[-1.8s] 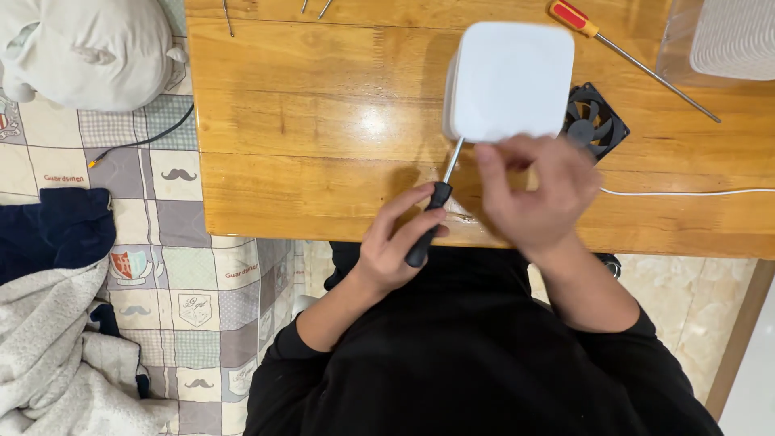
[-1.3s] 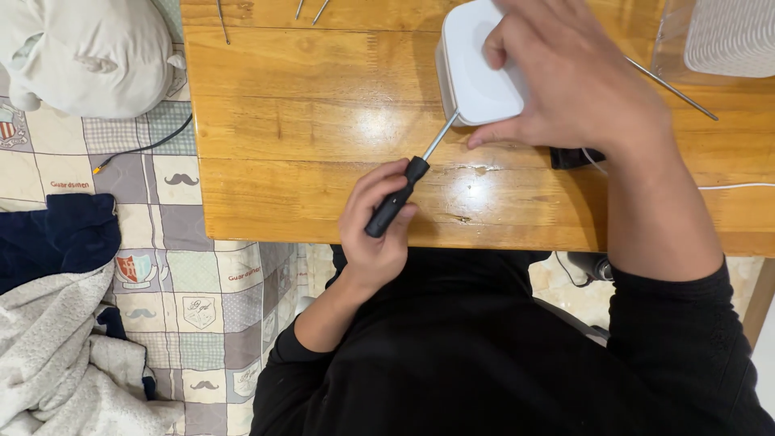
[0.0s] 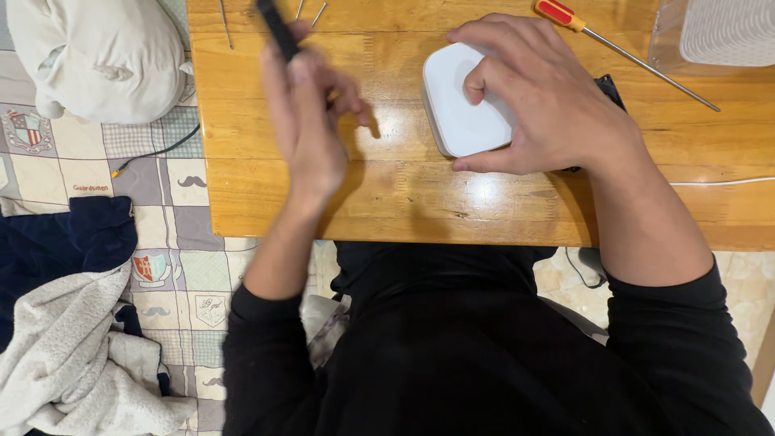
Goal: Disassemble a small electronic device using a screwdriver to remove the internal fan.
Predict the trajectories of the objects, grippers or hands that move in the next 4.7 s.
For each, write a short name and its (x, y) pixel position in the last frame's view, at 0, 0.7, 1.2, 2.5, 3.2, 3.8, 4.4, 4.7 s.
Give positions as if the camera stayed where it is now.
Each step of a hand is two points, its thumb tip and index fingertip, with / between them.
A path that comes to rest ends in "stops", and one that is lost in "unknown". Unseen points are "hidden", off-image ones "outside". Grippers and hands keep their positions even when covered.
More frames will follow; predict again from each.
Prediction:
black screwdriver handle: (277, 27) (405, 47) (423, 58) (422, 59) (423, 59) (422, 57) (389, 40) (393, 79)
metal screwdriver shaft: (404, 106) (406, 115) (421, 120) (419, 121) (417, 120) (415, 117) (395, 100) hidden
white square lid: (475, 99) (488, 78) (494, 75) (494, 77) (495, 77) (496, 73) (525, 94) (542, 106)
white square device housing: (467, 107) (483, 86) (489, 81) (491, 83) (491, 83) (492, 79) stops
left hand: (299, 60)/(309, 32) (454, 87)/(439, 34) (470, 147)/(463, 23) (471, 139)/(463, 26) (467, 141)/(461, 24) (467, 136)/(460, 21) (441, 106)/outside (460, 128)/(425, 88)
right hand: (453, 168)/(479, 95) (484, 150)/(511, 69) (490, 144)/(529, 55) (493, 146)/(531, 56) (494, 146)/(531, 58) (496, 142)/(536, 55) unknown

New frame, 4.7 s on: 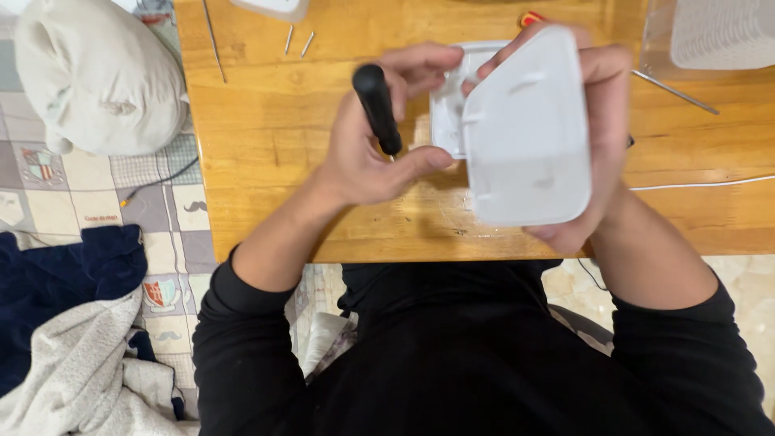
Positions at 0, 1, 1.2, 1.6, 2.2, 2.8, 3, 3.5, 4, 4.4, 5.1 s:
black screwdriver handle: (378, 109) (230, 67) (233, 67) (224, 63) (380, 168) (661, 144) (594, 136) (516, 160) (584, 160) (565, 83) (551, 88)
metal screwdriver shaft: hidden hidden hidden hidden hidden (556, 118) (484, 107) (422, 85) (277, 50) (391, 73) (391, 81)
white square lid: (528, 131) (280, 125) (276, 134) (281, 135) (274, 139) stops
left hand: (449, 153)/(410, 116) (252, 109)/(224, 101) (251, 114)/(227, 102) (262, 112)/(227, 102) (405, 189)/(400, 154) (507, 119)/(532, 90) (444, 85)/(460, 87) (403, 67)/(433, 81) outside/(179, 3) (392, 60)/(429, 34) (419, 71)/(444, 65)
right hand: (532, 185)/(560, 88) (503, 123)/(560, 62) (503, 113)/(551, 62) (511, 102)/(544, 71) (464, 174)/(468, 134) (526, 119)/(523, 112) (536, 132)/(518, 99) (484, 166)/(469, 109) (558, 150)/(606, 121) (547, 100)/(559, 61) (524, 98)/(542, 75)

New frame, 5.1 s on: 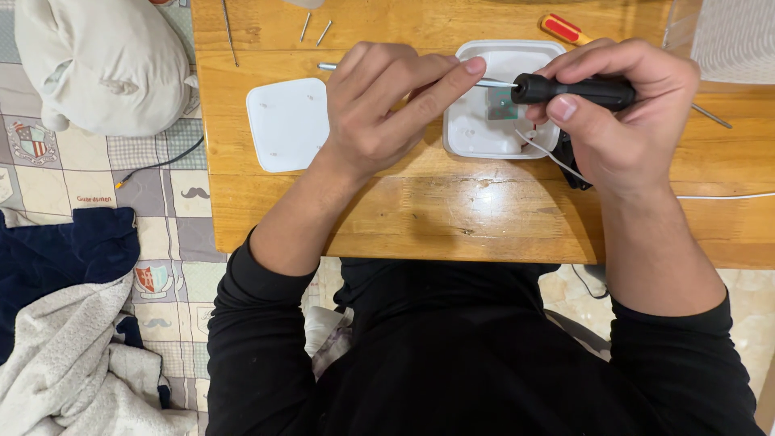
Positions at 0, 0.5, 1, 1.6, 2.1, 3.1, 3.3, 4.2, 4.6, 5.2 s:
black screwdriver handle: (575, 92) (547, 102) (588, 84) (565, 92) (644, 56) (611, 67) (609, 71) (566, 71) (562, 71) (558, 71)
metal screwdriver shaft: (418, 75) (370, 75) (444, 65) (451, 89) (517, 95) (518, 99) (517, 98) (510, 101) (506, 100) hidden
left hand: (447, 67)/(475, 62) (471, 89)/(481, 80) (454, 65)/(400, 18) (469, 95)/(463, 83) (503, 116)/(509, 94) (495, 116)/(517, 96) (495, 116)/(518, 96) (492, 117)/(512, 91) stops
right hand: (547, 101)/(566, 79) (511, 97)/(518, 97) (554, 82)/(571, 74) (533, 103)/(550, 87) (591, 84)/(671, 26) (571, 95)/(623, 59) (568, 91)/(617, 53) (558, 87)/(588, 51) unknown

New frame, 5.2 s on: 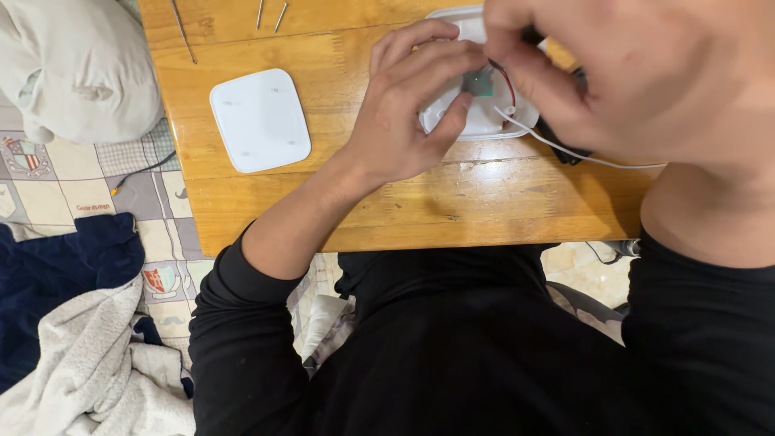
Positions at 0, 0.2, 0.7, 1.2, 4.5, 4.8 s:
black screwdriver handle: (530, 36) hidden hidden hidden (593, 32) (475, 72)
white square device housing: (480, 75) (478, 84) (481, 85) (483, 94) (472, 87) (472, 87)
left hand: (469, 94)/(482, 59) (464, 99)/(480, 72) (467, 98)/(483, 70) (469, 89)/(485, 76) (219, 20)/(209, 26) (347, 14)/(321, 24)
right hand: (521, 20)/(520, 60) (469, 37)/(496, 64) (506, 40)/(512, 67) (498, 35)/(527, 41) (579, 48)/(563, 32) (482, 115)/(479, 57)

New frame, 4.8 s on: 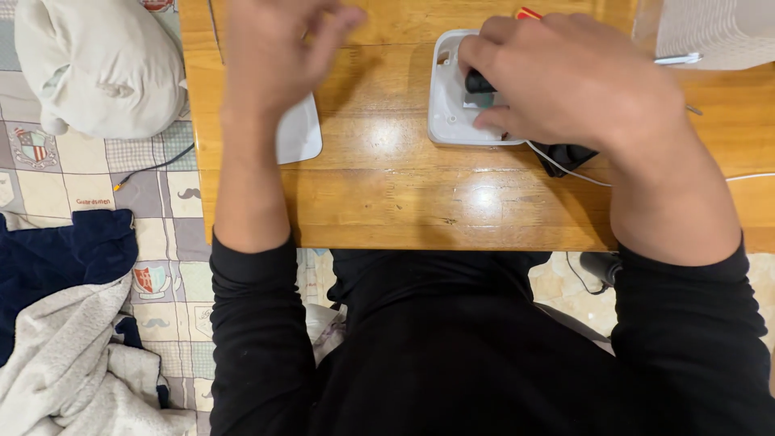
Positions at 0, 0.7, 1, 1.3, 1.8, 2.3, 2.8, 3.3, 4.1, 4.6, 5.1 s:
black screwdriver handle: (482, 81) (611, 73) (598, 72) (592, 65) (588, 65) (577, 62) (597, 63) (592, 71) (492, 90) stops
metal screwdriver shaft: (676, 59) hidden hidden hidden hidden hidden hidden hidden (667, 41) (671, 36) (663, 36)
small green circuit board with wires: (480, 96) (583, 90) (582, 91) (578, 87) (574, 86) (561, 82) (576, 84) (561, 91) (470, 101) stops
left hand: (378, 23)/(354, 30) (468, 152)/(470, 45) (469, 150)/(471, 48) (470, 149)/(469, 46) (470, 149)/(467, 44) (467, 152)/(465, 49) (465, 154)/(465, 50) (461, 159)/(462, 50) (464, 163)/(465, 44) (465, 157)/(463, 41) (462, 157)/(462, 35)
right hand: (486, 119)/(486, 70) (581, 108)/(584, 79) (575, 109)/(573, 82) (576, 109)/(572, 83) (570, 106)/(567, 78) (561, 108)/(552, 74) (574, 111)/(571, 67) (553, 118)/(580, 67) (495, 116)/(506, 103) (494, 114)/(505, 102) (487, 110)/(500, 91)

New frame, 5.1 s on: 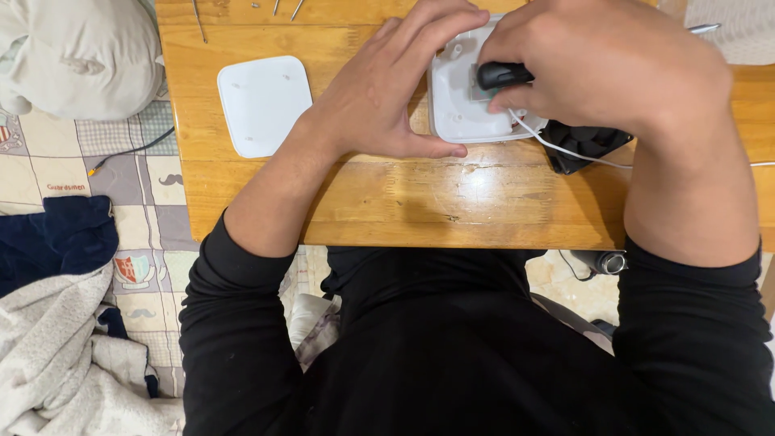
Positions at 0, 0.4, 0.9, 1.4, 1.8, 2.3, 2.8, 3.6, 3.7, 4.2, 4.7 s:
black screwdriver handle: (505, 75) (507, 73) (508, 69) (511, 72) (518, 71) (528, 80) (534, 81) (536, 74) (538, 73) (539, 70) (544, 74)
small green circuit board with wires: (484, 88) (483, 88) (488, 85) (490, 88) (491, 84) (488, 88) (497, 100) hidden hidden hidden hidden
right hand: (501, 103)/(514, 82) (505, 105)/(500, 80) (511, 99)/(511, 79) (506, 104)/(507, 80) (508, 103)/(498, 75) (497, 108)/(489, 76) (492, 114)/(496, 94) (522, 107)/(500, 53) (522, 102)/(498, 54) (528, 100)/(502, 50) (501, 106)/(500, 51)

